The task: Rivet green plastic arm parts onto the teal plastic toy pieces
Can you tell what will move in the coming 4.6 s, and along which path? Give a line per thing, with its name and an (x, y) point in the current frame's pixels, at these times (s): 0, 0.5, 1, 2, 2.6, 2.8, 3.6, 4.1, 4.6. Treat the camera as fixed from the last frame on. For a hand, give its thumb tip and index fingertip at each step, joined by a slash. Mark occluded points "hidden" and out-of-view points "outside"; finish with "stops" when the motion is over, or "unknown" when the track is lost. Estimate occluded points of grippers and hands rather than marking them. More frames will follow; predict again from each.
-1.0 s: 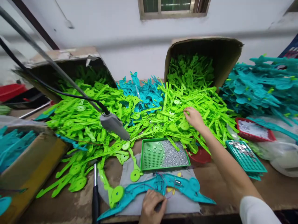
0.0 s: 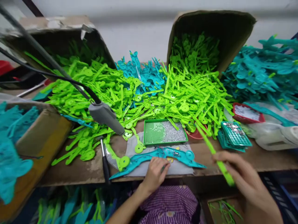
green plastic arm part: (217, 158) (198, 153) (199, 157) (200, 158) (201, 157) (201, 157) (202, 157) (205, 155) (201, 154)
teal bow-shaped plastic toy piece: (160, 153) (157, 157) (157, 161) (162, 161) (163, 162) (163, 161) (162, 161) (166, 162) (160, 161)
left hand: (168, 165)/(170, 164) (173, 154)/(174, 154) (171, 161)/(172, 161) (177, 172)/(180, 173) (192, 172)/(196, 171) (190, 167)/(192, 168) (192, 166)/(192, 166) (211, 177)/(211, 165) (202, 173)/(201, 162)
right hand: (220, 165)/(213, 158) (195, 156)/(191, 152) (193, 161)/(188, 157) (196, 177)/(197, 188) (196, 172)/(194, 176) (197, 171)/(194, 166) (195, 167)/(194, 167) (215, 151)/(214, 151) (206, 146)/(205, 148)

